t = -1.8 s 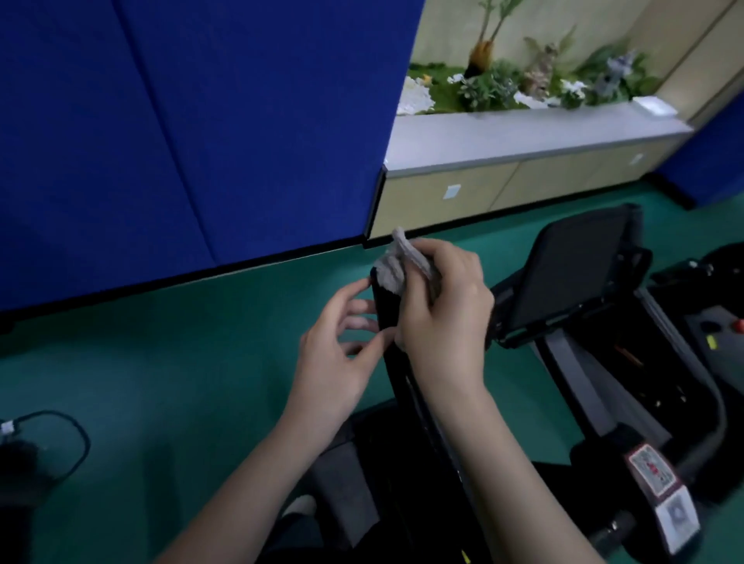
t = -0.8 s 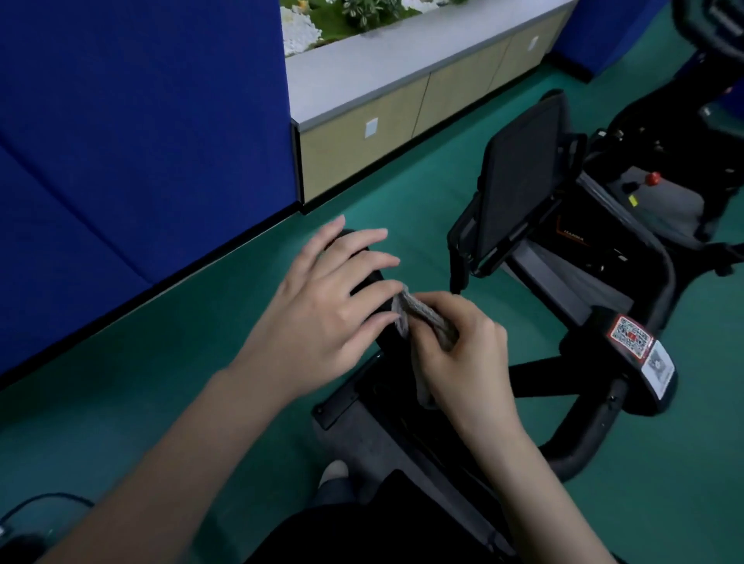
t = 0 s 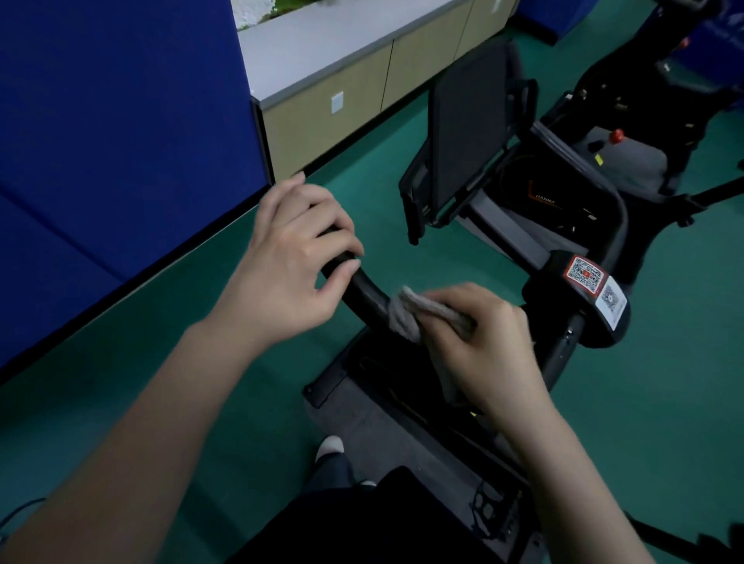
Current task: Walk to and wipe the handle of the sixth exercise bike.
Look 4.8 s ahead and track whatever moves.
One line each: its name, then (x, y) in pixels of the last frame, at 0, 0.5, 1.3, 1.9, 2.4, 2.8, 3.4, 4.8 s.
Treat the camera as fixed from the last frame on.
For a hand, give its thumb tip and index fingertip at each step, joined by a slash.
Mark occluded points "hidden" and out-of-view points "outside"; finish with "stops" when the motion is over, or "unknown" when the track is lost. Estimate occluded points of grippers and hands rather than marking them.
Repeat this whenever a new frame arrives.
grey cleaning cloth: (423, 319) (425, 315) (415, 301) (416, 321) (436, 366) (330, 308) (341, 321) (352, 359)
left hand: (355, 254)/(352, 250) (356, 253)/(351, 250) (354, 253)/(350, 251) (356, 253)/(349, 250) (346, 256)/(352, 248) (332, 247)/(344, 246) (334, 246)/(346, 247) (365, 295)/(377, 288)
right hand: (421, 311)/(408, 307) (410, 299)/(402, 302) (386, 294)/(377, 300) (410, 317)/(396, 303) (445, 367)/(458, 356) (332, 304)/(344, 301) (349, 324)/(357, 318) (372, 342)/(368, 342)

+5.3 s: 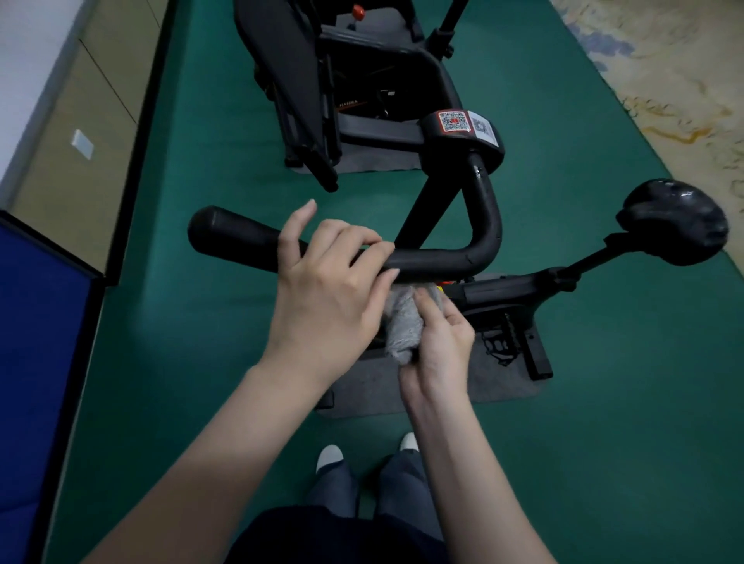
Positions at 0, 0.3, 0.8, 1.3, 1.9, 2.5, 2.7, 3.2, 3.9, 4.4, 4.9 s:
grey cleaning cloth: (403, 319) (422, 329) (466, 267) (451, 258) (468, 287) (500, 256) (505, 238) (471, 227) (436, 240) (472, 225) (476, 187)
left hand: (387, 264)/(383, 248) (412, 267)/(402, 247) (414, 263)/(403, 246) (414, 264)/(404, 249) (414, 265)/(402, 248) (442, 262)/(420, 245) (443, 262)/(420, 249) (446, 264)/(403, 244) (432, 266)/(387, 249) (447, 253)/(400, 243) (500, 237)/(465, 244)
right hand: (409, 290)/(405, 281) (421, 300)/(411, 295) (465, 279)/(460, 252) (460, 266)/(446, 241) (470, 285)/(481, 277) (505, 249)/(518, 236) (507, 226)/(508, 213) (467, 226)/(457, 226) (405, 241)/(405, 245) (470, 222)/(459, 228) (480, 180)/(467, 184)

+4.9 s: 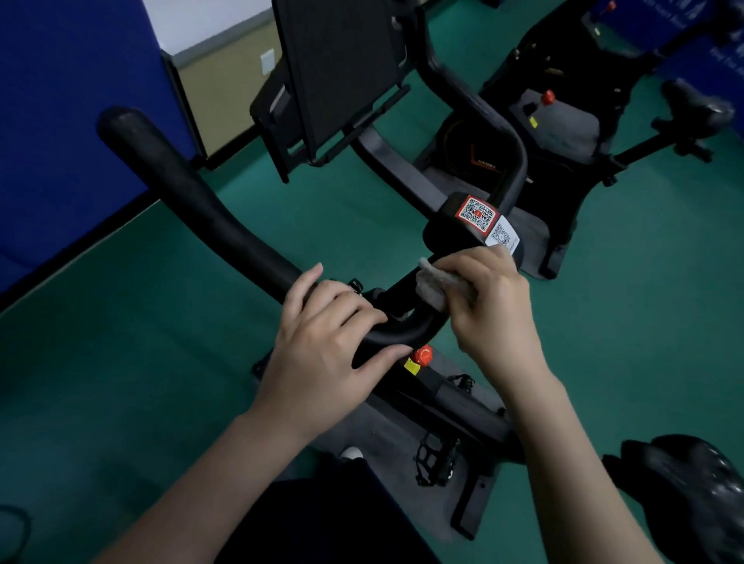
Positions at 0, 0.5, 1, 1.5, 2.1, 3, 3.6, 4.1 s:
grey cleaning cloth: (439, 283) (442, 261) (440, 326) (479, 291) (471, 295) (434, 353) (423, 263) (389, 303)
left hand: (407, 342)/(380, 324) (412, 339)/(383, 328) (411, 339)/(384, 330) (411, 338)/(381, 330) (412, 339)/(380, 330) (398, 348)/(384, 323) (384, 347)/(354, 307) (360, 340)/(325, 282)
right hand: (448, 280)/(433, 274) (449, 257)/(438, 255) (449, 324)/(450, 309) (484, 286)/(498, 281) (475, 295)/(483, 288) (443, 342)/(450, 338) (421, 255)/(414, 250) (371, 305)/(365, 305)

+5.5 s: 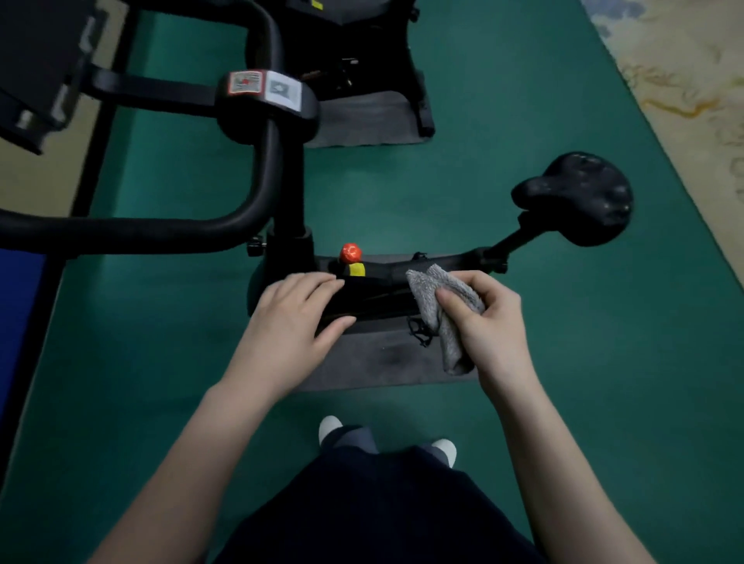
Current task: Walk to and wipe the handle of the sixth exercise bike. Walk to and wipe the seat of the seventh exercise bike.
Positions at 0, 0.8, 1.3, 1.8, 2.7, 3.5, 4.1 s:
grey cleaning cloth: (443, 309) outside outside outside outside (712, 123) (620, 122)
left hand: (350, 316)/(340, 281) (608, 393)/(579, 366) (647, 325)/(618, 306) (654, 257)/(621, 248) (735, 230)/(690, 230) (655, 208)/(622, 225) (596, 186)/(570, 210)
right hand: (439, 291)/(436, 286) outside outside outside outside (697, 124)/(705, 118) (609, 127)/(617, 122)

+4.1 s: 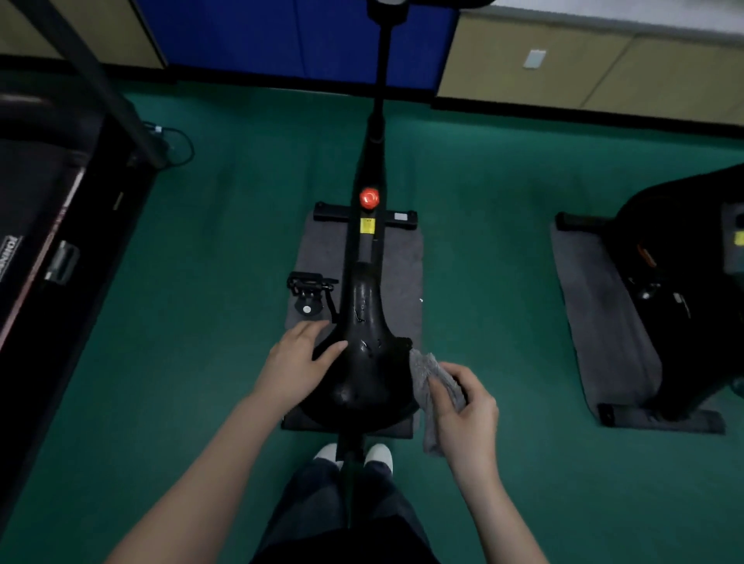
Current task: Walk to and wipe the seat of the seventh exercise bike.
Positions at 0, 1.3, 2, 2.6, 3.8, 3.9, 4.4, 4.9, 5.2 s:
grey cleaning cloth: (432, 391) (347, 275) (391, 294) (393, 325) (315, 352) (313, 362) (315, 391) (359, 352) (377, 377)
left hand: (344, 341)/(327, 318) (358, 334)/(343, 304) (358, 333)/(344, 305) (356, 336)/(344, 306) (333, 426)/(297, 351) (333, 427)/(298, 351) (334, 423)/(304, 352) (331, 408)/(304, 340) (339, 400)/(317, 341)
right hand: (429, 379)/(425, 371) (348, 270)/(333, 271) (386, 287)/(377, 284) (381, 314)/(381, 317) (321, 349)/(304, 348) (317, 366)/(298, 364) (310, 397)/(300, 396) (355, 361)/(341, 357) (368, 379)/(362, 375)

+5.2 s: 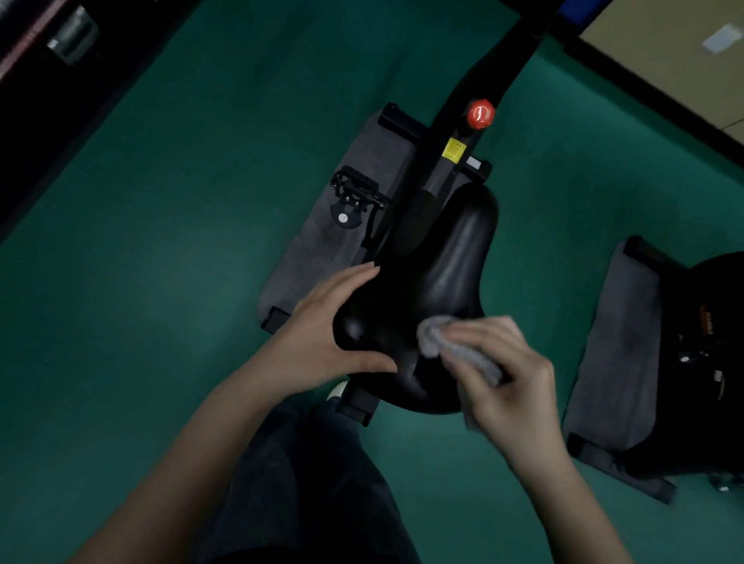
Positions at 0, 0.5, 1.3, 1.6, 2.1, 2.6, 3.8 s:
grey cleaning cloth: (458, 352) (495, 317) (529, 359) (516, 349) (455, 423) (475, 430) (364, 347)
left hand: (400, 364)/(384, 264) (398, 368)/(386, 270) (410, 305)/(410, 271) (407, 309)/(410, 272) (361, 307)/(385, 278) (336, 377)/(384, 273) (330, 362)/(375, 273)
right hand: (442, 349)/(437, 340) (485, 304)/(487, 298) (512, 337)/(518, 333) (495, 326)/(498, 322) (476, 413)/(482, 413) (494, 412)/(497, 412) (365, 362)/(375, 342)

